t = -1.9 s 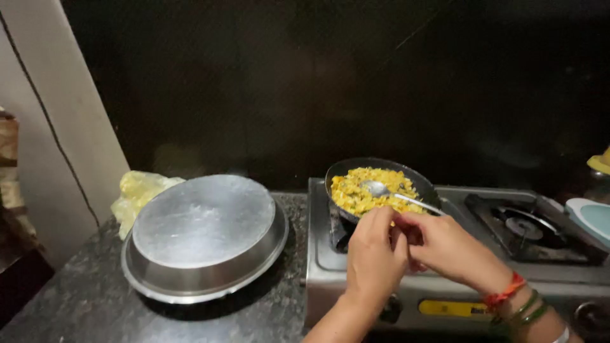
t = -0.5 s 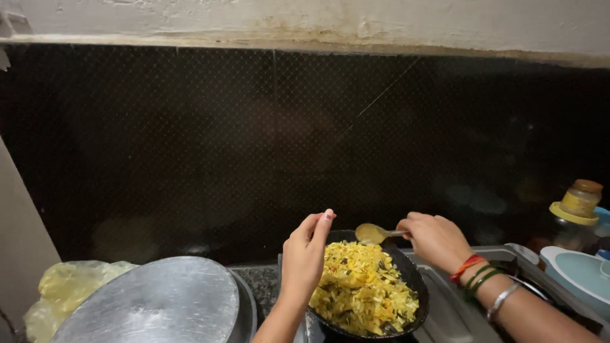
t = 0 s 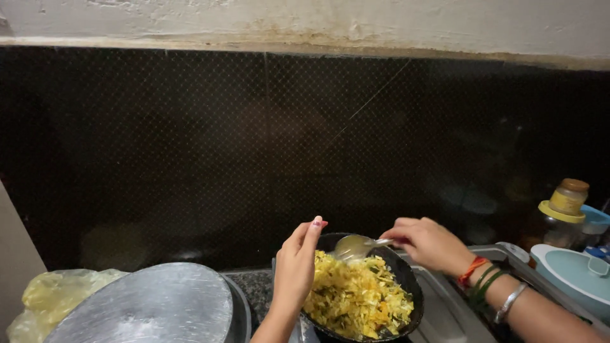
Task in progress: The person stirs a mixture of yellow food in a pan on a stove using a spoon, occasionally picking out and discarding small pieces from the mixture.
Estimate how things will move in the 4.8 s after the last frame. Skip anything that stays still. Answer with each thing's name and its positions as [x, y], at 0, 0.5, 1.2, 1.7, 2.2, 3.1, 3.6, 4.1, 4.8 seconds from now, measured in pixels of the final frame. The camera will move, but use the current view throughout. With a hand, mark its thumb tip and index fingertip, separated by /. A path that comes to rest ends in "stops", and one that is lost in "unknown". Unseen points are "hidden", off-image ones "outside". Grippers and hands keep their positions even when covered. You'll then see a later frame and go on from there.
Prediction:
metal spoon: [373, 244] [392, 275] [384, 246] [409, 284] [379, 277] [362, 317] [393, 292] [362, 274] [380, 237]
left hand: [315, 220]/[321, 226] [322, 221]/[328, 227] [321, 229]/[326, 234] [321, 234]/[326, 239] [318, 235]/[322, 240] [316, 238]/[320, 242] [317, 237]/[320, 243] [314, 234]/[319, 240] [298, 231]/[306, 232]
right hand: [395, 242]/[383, 239] [393, 275]/[395, 276] [400, 240]/[397, 238] [418, 281]/[414, 280] [393, 267]/[401, 279] [389, 304]/[376, 307] [399, 283]/[405, 286] [387, 275]/[377, 266] [401, 238]/[395, 235]

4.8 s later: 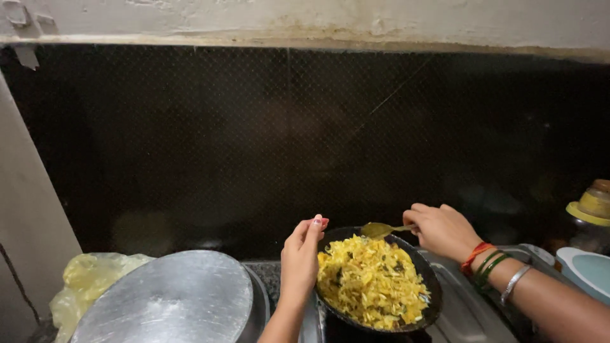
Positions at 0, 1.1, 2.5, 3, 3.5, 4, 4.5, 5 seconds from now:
metal spoon: [396, 229] [403, 249] [395, 236] [411, 267] [396, 254] [429, 248] [397, 273] [374, 256]
left hand: [316, 220]/[323, 222] [322, 220]/[330, 224] [328, 222]/[335, 228] [331, 225]/[339, 230] [332, 224]/[338, 231] [336, 225]/[341, 231] [333, 226]/[339, 232] [324, 223]/[329, 225]
right hand: [417, 231]/[411, 228] [430, 233]/[415, 239] [416, 234]/[403, 230] [414, 271]/[407, 266] [413, 249]/[417, 263] [456, 250]/[437, 240] [402, 273]/[397, 275] [400, 255]/[384, 254]

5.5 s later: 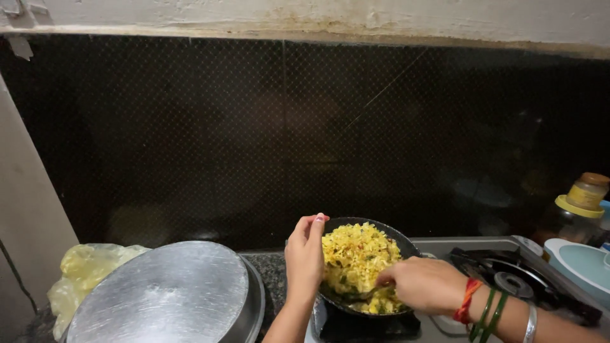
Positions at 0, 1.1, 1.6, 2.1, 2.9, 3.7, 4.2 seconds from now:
metal spoon: [372, 292] [377, 254] [386, 231] [389, 229] [396, 235] [377, 224] [371, 235]
left hand: [317, 217]/[325, 220] [326, 221]/[331, 228] [348, 266]/[349, 259] [359, 247]/[354, 247] [345, 242]/[345, 238] [326, 234]/[325, 227] [332, 229]/[333, 226]
right hand: [400, 292]/[379, 288] [412, 267]/[396, 251] [409, 242]/[405, 232] [406, 245]/[407, 236] [415, 247]/[410, 237] [398, 224]/[385, 224] [410, 240]/[390, 232]

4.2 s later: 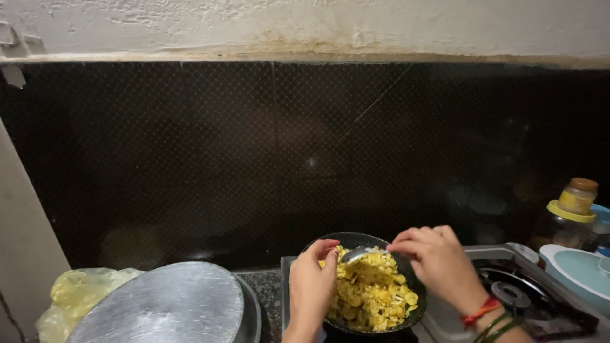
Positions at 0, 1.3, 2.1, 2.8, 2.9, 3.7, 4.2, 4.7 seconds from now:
metal spoon: [372, 251] [374, 274] [385, 281] [376, 282] [376, 283] [391, 227] [380, 244] [399, 271]
left hand: [332, 248]/[333, 245] [382, 243]/[378, 245] [328, 216]/[327, 201] [335, 230]/[332, 222] [335, 229]/[331, 222] [324, 228]/[323, 223] [320, 233]/[321, 227] [322, 237]/[323, 231]
right hand: [411, 256]/[390, 248] [384, 277]/[379, 268] [405, 231]/[387, 212] [389, 291]/[393, 281] [386, 293]/[391, 282] [401, 231]/[391, 223] [392, 247]/[382, 241] [405, 269]/[405, 267]

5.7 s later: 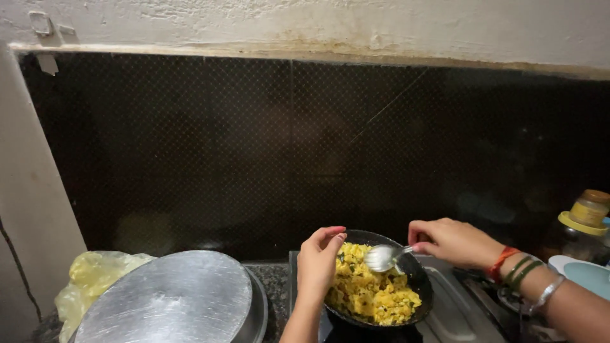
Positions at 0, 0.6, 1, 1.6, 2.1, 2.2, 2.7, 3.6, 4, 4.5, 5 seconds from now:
metal spoon: [399, 252] [390, 281] [400, 257] [409, 232] [359, 245] [361, 247] [401, 232] [413, 256] [399, 278] [377, 256] [368, 305]
left hand: [340, 235]/[341, 230] [338, 239]/[341, 234] [336, 240]/[339, 235] [336, 218]/[341, 214] [321, 220]/[326, 213] [320, 220]/[325, 215] [331, 226]/[337, 221] [340, 236]/[346, 231] [342, 237]/[346, 232] [329, 234]/[333, 228] [329, 236]/[333, 231]
right hand: [414, 245]/[417, 247] [401, 284]/[396, 279] [418, 253]/[424, 265] [418, 232]/[419, 229] [364, 243]/[363, 240] [366, 247]/[365, 244] [414, 231]/[411, 229] [422, 256]/[420, 250] [394, 275]/[404, 277] [399, 249]/[391, 255] [391, 293]/[382, 301]

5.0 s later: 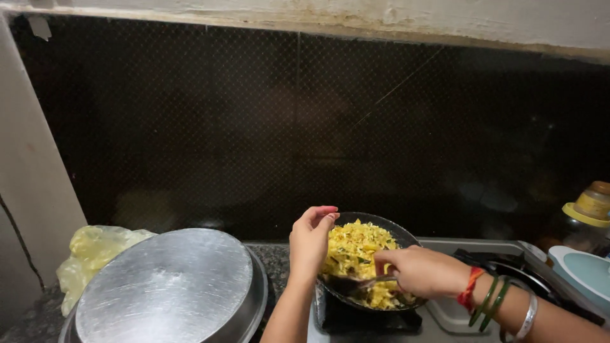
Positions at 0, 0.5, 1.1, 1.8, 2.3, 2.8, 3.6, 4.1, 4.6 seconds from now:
metal spoon: [367, 282] [386, 276] [370, 251] [399, 258] [385, 258] [392, 230] [389, 217] [344, 236] [404, 246]
left hand: [330, 214]/[334, 210] [332, 217]/[336, 213] [332, 217]/[336, 212] [333, 218]/[337, 214] [332, 219]/[336, 215] [334, 219]/[338, 214] [324, 208]/[330, 204] [320, 209]/[325, 206] [344, 216]/[350, 212]
right hand: [390, 272]/[381, 278] [399, 272]/[399, 268] [402, 261]/[385, 244] [407, 267]/[412, 261] [385, 256]/[390, 254] [411, 227]/[415, 235] [403, 215]/[400, 211] [371, 224]/[365, 229] [421, 240]/[413, 239]

